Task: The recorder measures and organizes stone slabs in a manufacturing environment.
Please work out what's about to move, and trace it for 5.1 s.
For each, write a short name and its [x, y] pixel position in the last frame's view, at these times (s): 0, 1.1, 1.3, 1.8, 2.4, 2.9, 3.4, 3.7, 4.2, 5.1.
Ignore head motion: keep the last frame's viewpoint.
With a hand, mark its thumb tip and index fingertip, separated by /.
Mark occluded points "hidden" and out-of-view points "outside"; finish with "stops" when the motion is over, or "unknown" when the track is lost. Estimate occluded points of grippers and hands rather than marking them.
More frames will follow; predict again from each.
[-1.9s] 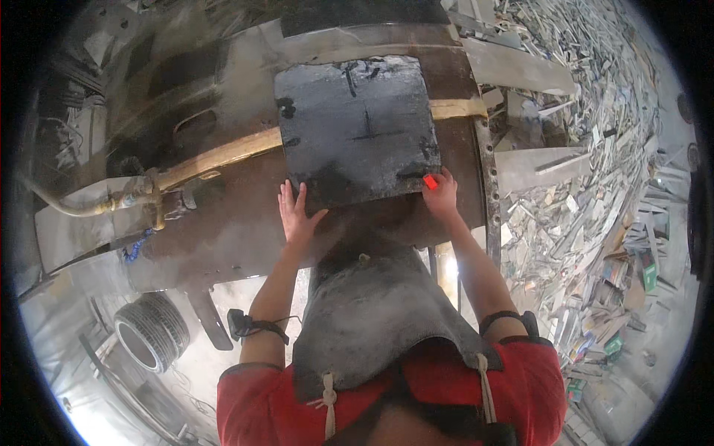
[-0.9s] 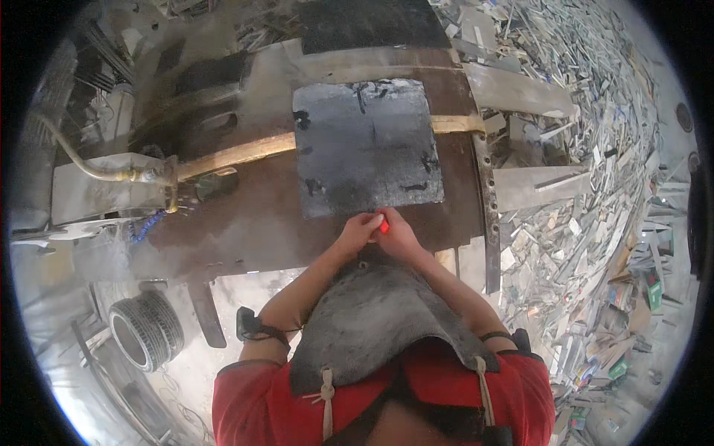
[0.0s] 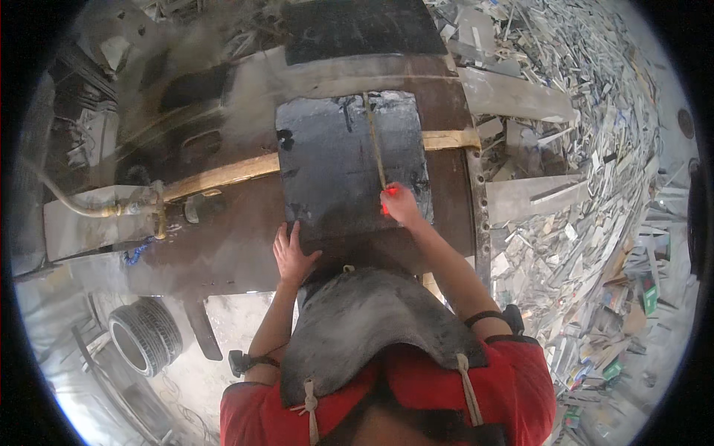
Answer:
red tape measure: [388, 198] [385, 257] [386, 255] [385, 255] [385, 253] [385, 251] [419, 246] [444, 255] [439, 244] [439, 246]
left hand: [317, 252]/[296, 221] [300, 244]/[291, 225] [300, 243]/[291, 224] [300, 241]/[291, 223] [301, 241]/[291, 224] [300, 240]/[291, 222] [372, 252]/[354, 225] [389, 232]/[364, 207] stops
right hand: [382, 194]/[384, 191] [378, 245]/[386, 243] [378, 243]/[386, 242] [378, 242]/[384, 242] [378, 241]/[385, 241] [377, 240]/[384, 240] [409, 241]/[415, 237] [440, 244]/[439, 246] [435, 233]/[434, 238] [432, 236]/[435, 239]

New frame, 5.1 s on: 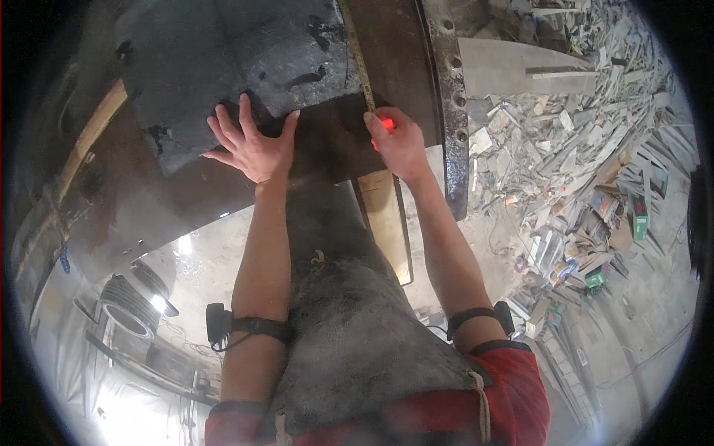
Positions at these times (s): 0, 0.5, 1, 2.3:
red tape measure: [382, 130] [382, 132] [380, 130] [210, 195]
dark gray square stone slab: [234, 47] [232, 50] [230, 51] [215, 48]
left hand: [295, 114]/[246, 93] [295, 116]/[243, 92] [293, 111]/[241, 89] [186, 175]/[197, 175]
right hand: [367, 117]/[376, 119] [368, 118]/[374, 120] [368, 115]/[373, 117] [216, 155]/[202, 130]

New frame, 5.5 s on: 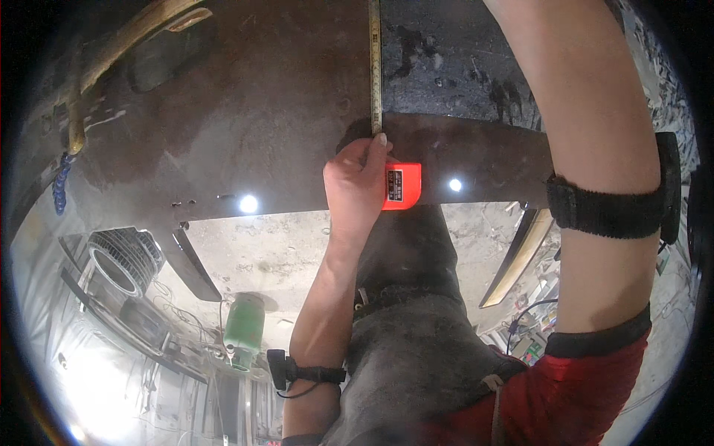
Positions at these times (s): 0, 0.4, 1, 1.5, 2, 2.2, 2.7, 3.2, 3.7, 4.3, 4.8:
red tape measure: [402, 185] [398, 184] [402, 186] [403, 185] [400, 185] [399, 173] [533, 175] [561, 178] stops
dark gray square stone slab: hidden [448, 32] [463, 24] [457, 26] [449, 31] [475, 19] [475, 19] [467, 15] [467, 10] [472, 12] [479, 13]
left hand: [381, 137]/[388, 149] [375, 139]/[380, 149] [382, 144]/[383, 153] [382, 139]/[384, 149] [381, 140]/[384, 150] [378, 137]/[382, 144] [542, 147]/[540, 137] [539, 135]/[550, 121] stops

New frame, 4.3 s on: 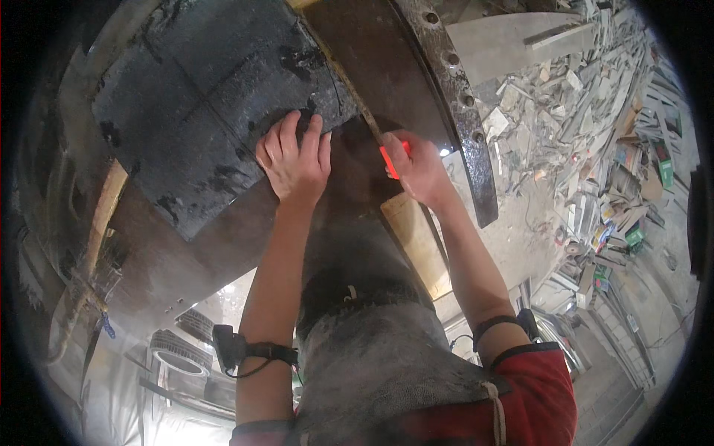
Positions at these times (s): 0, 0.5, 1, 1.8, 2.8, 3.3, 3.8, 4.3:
red tape measure: [394, 157] [396, 157] [396, 158] [399, 153] [239, 251] [239, 250] [241, 250] [235, 251]
left hand: [326, 134]/[316, 117] [327, 134]/[318, 117] [328, 133]/[317, 115] [340, 134]/[329, 115] [210, 237]/[218, 234] [209, 234]/[221, 232] [211, 234]/[222, 233] [205, 239]/[217, 235]
right hand: [388, 137]/[389, 147] [389, 135]/[390, 145] [389, 134]/[390, 148] [404, 130]/[395, 131] [296, 210]/[274, 183] [294, 206]/[271, 181] [283, 209]/[261, 186] [246, 209]/[225, 189]

